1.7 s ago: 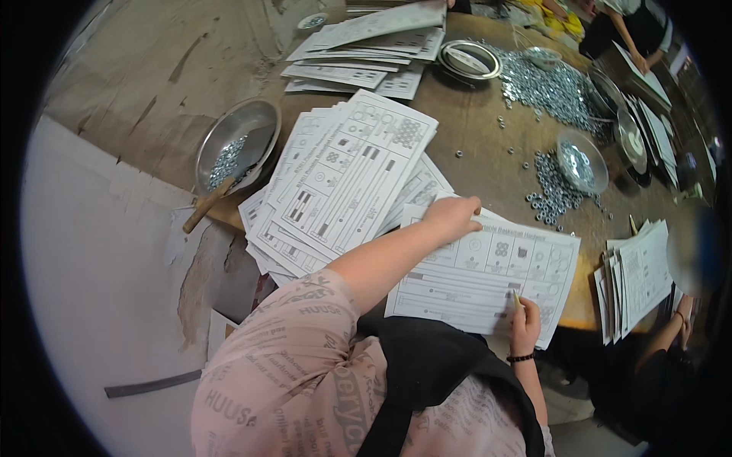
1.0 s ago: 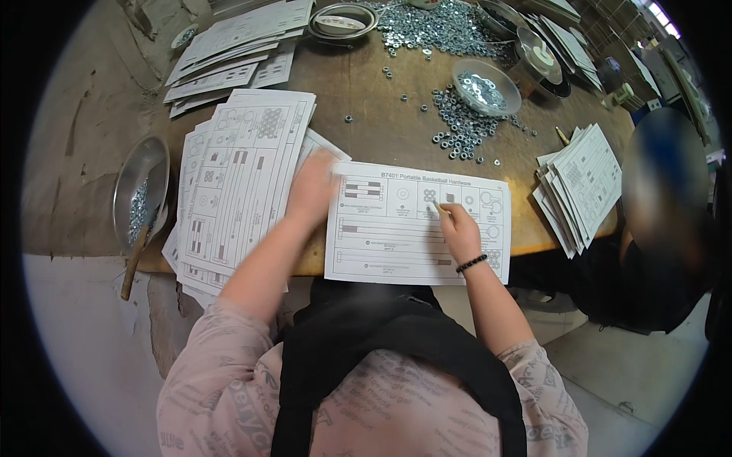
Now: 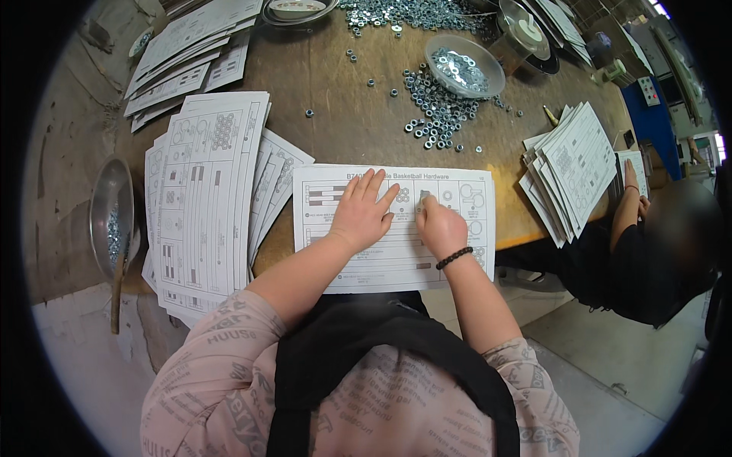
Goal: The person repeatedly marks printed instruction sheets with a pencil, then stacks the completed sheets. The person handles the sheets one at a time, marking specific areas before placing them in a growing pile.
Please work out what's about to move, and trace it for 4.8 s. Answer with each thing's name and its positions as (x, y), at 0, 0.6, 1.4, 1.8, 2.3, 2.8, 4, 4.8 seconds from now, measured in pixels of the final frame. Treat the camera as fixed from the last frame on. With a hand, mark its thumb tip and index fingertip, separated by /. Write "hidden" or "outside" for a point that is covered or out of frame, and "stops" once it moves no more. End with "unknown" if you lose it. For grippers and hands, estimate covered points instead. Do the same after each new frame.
yellowish pencil: (422, 203) (434, 199) (421, 264) (426, 255) (419, 231) (422, 201) (443, 202) (434, 253)
printed instruction sheet: (395, 231) (395, 231) (388, 237) (254, 155) (203, 189) stops
left hand: (389, 213)/(396, 187) (387, 212)/(395, 187) (353, 193)/(344, 180) (169, 167)/(162, 163) (308, 212)/(305, 180) (396, 218)/(398, 186) unknown
right hand: (423, 213)/(428, 210) (435, 207)/(436, 205) (422, 271)/(421, 258) (426, 263)/(425, 250) (418, 240)/(419, 228) (426, 206)/(427, 200) (443, 206)/(444, 205) (433, 262)/(434, 250)

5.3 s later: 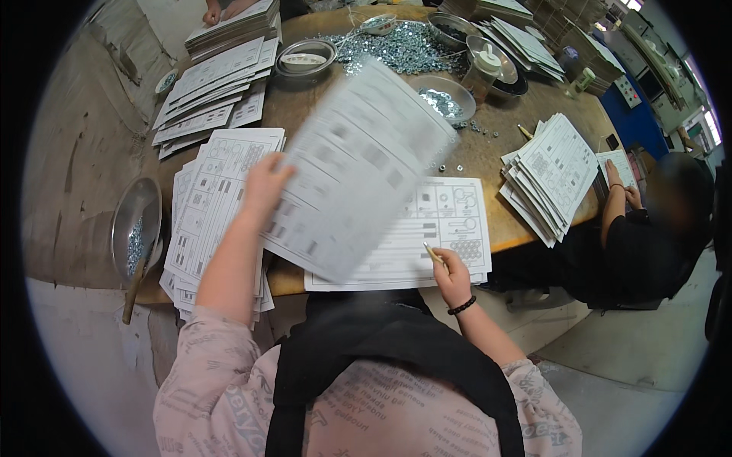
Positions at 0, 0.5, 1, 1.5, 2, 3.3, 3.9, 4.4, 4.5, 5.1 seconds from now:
yellowish pencil: (433, 255) (430, 240) (430, 218) (413, 218) (424, 216) (432, 247) (421, 213) (411, 215) (410, 220) (417, 212)
printed instruction sheet: (357, 171) (229, 202) (229, 202) (229, 202) (229, 202) (229, 202) hidden hidden hidden hidden
printed instruction sheet: (417, 238) (417, 238) (417, 238) (417, 238) (417, 238) (351, 214) (226, 210) stops
left hand: (290, 171)/(279, 160) (243, 198)/(231, 178) (387, 253)/(393, 227) (398, 236)/(400, 206) (399, 235)/(399, 205) (297, 176)/(291, 177) (313, 199)/(307, 176) (401, 235)/(401, 205) stops
right hand: (435, 263)/(434, 252) (429, 246)/(430, 236) (432, 222)/(432, 218) (414, 220)/(418, 218) (423, 223)/(424, 221) (433, 255)/(432, 245) (421, 218)/(421, 214) (412, 222)/(416, 218) (412, 228)/(417, 224) (419, 222)/(423, 221)

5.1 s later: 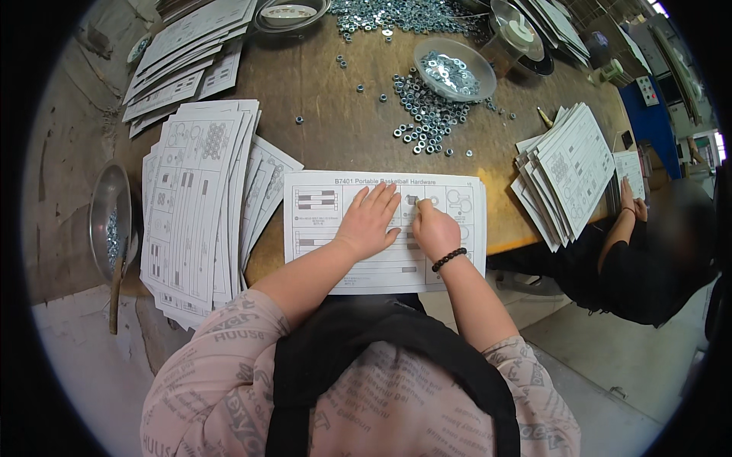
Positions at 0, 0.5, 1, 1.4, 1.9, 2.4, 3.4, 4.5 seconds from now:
yellowish pencil: (416, 203) (411, 257) (420, 272) (430, 279) (394, 306) (398, 301) (412, 209) (389, 270)
printed instruction sheet: (383, 233) (388, 235) (365, 247) (192, 189) (201, 196) stops
left hand: (395, 230)/(397, 196) (361, 191)/(361, 170) (317, 181)/(308, 172) (137, 206)/(131, 200) (361, 246)/(367, 214) (367, 230)/(372, 201) (387, 220)/(391, 190) (363, 194)/(366, 168)
right hand: (418, 215)/(423, 214) (414, 262)/(415, 251) (420, 280)/(420, 265) (426, 287)/(427, 272) (396, 313)/(392, 300) (399, 306)/(397, 292) (414, 218)/(418, 211) (393, 275)/(393, 264)

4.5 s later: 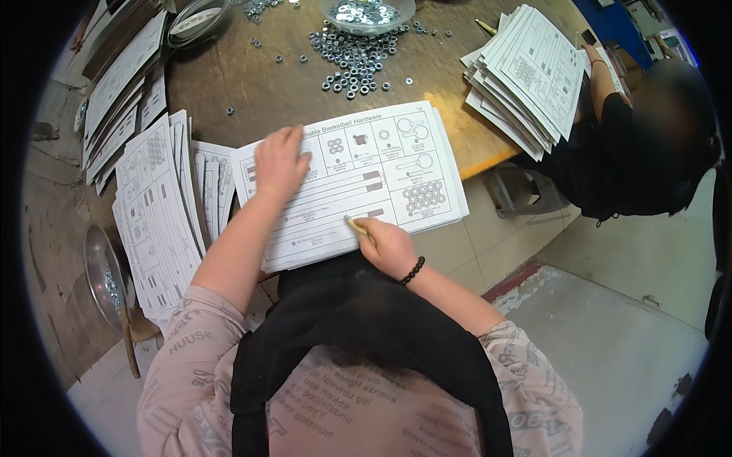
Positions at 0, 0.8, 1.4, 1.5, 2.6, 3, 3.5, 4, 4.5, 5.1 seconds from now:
yellowish pencil: (356, 226) (350, 231) (369, 234) (379, 238) (367, 146) (361, 153) (372, 146) (373, 153) (377, 214) (383, 207)
printed instruction sheet: (349, 185) (343, 182) (315, 150) (257, 135) (160, 225) (160, 225) (160, 225) (160, 225) (160, 225) hidden
printed instruction sheet: hidden hidden (347, 188) (347, 188) (347, 188) (347, 188) (347, 188) (347, 188) (341, 199) (159, 200)
left hand: (309, 158)/(304, 132) (294, 146)/(282, 136) (234, 132)/(221, 124) (193, 151)/(184, 147) (339, 170)/(334, 141) (340, 171)/(334, 142) (339, 171)/(333, 142) (338, 167)/(334, 140) (302, 160)/(292, 152) (123, 237)/(113, 236)
right hand: (362, 230)/(359, 219) (357, 236)/(353, 227) (375, 242)/(371, 229) (378, 245)/(375, 232) (371, 148)/(373, 147) (362, 161)/(369, 160) (375, 150)/(379, 150) (375, 162)/(381, 162) (380, 221)/(379, 211) (389, 216)/(385, 201)

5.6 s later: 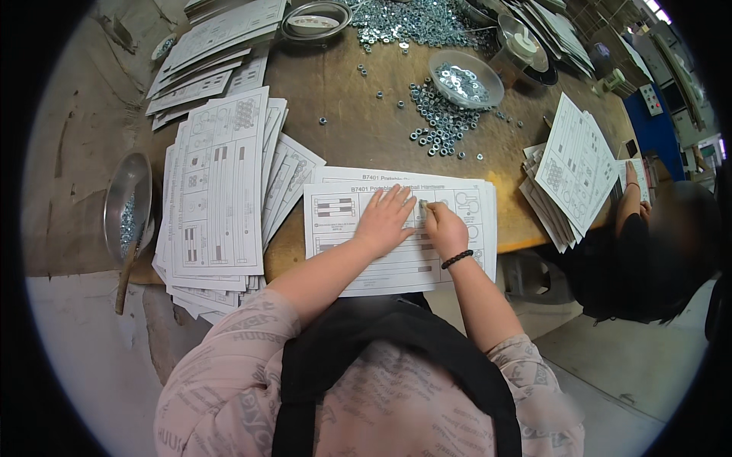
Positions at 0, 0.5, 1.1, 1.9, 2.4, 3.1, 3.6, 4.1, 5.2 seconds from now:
yellowish pencil: (427, 206) (424, 207) (432, 207) (425, 251) (418, 269) (437, 265) (443, 222) (430, 202) (438, 204)
printed instruction sheet: (396, 239) (396, 239) (396, 239) (399, 236) (389, 239) (356, 151) (220, 187) stops
left hand: (408, 228)/(410, 196) (409, 231)/(413, 200) (410, 232)/(417, 203) (382, 201)/(383, 183) (377, 209)/(367, 194) (272, 142)/(262, 132) (266, 185)/(258, 164) (417, 223)/(418, 192) unknown
right hand: (429, 212)/(430, 209) (425, 213)/(427, 211) (435, 213)/(436, 210) (428, 259)/(427, 249) (421, 276)/(420, 264) (439, 276)/(438, 262) (442, 228)/(443, 217) (431, 210)/(432, 204) (441, 209)/(441, 207)

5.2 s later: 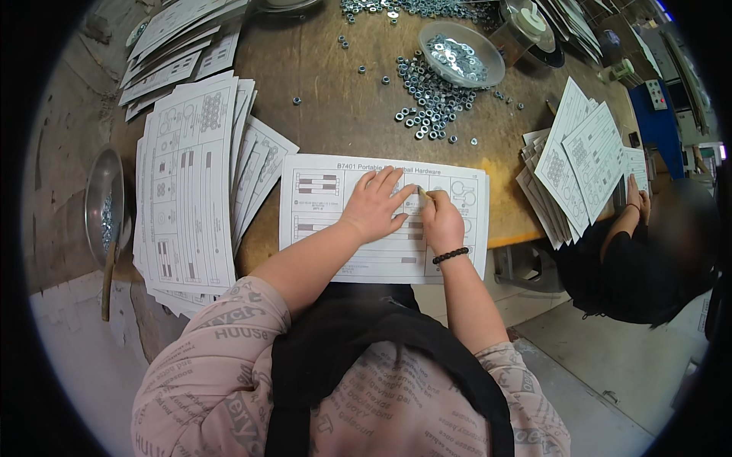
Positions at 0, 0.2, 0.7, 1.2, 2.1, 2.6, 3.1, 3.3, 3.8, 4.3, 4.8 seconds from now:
yellowish pencil: (426, 194) (425, 196) (422, 203) (408, 255) (427, 255) (429, 238) (409, 203) (405, 201) (414, 205) (413, 209) (405, 261)
printed instruction sheet: (382, 221) (382, 221) (382, 221) (382, 224) (308, 108) (186, 190) stops
right hand: (429, 200)/(429, 197) (428, 201)/(428, 197) (423, 208)/(425, 208) (410, 265)/(410, 253) (429, 267)/(428, 254) (428, 247)/(429, 233) (410, 207)/(412, 200) (404, 207)/(408, 202) (412, 213)/(414, 207) (412, 215)/(415, 210) (409, 269)/(408, 256)

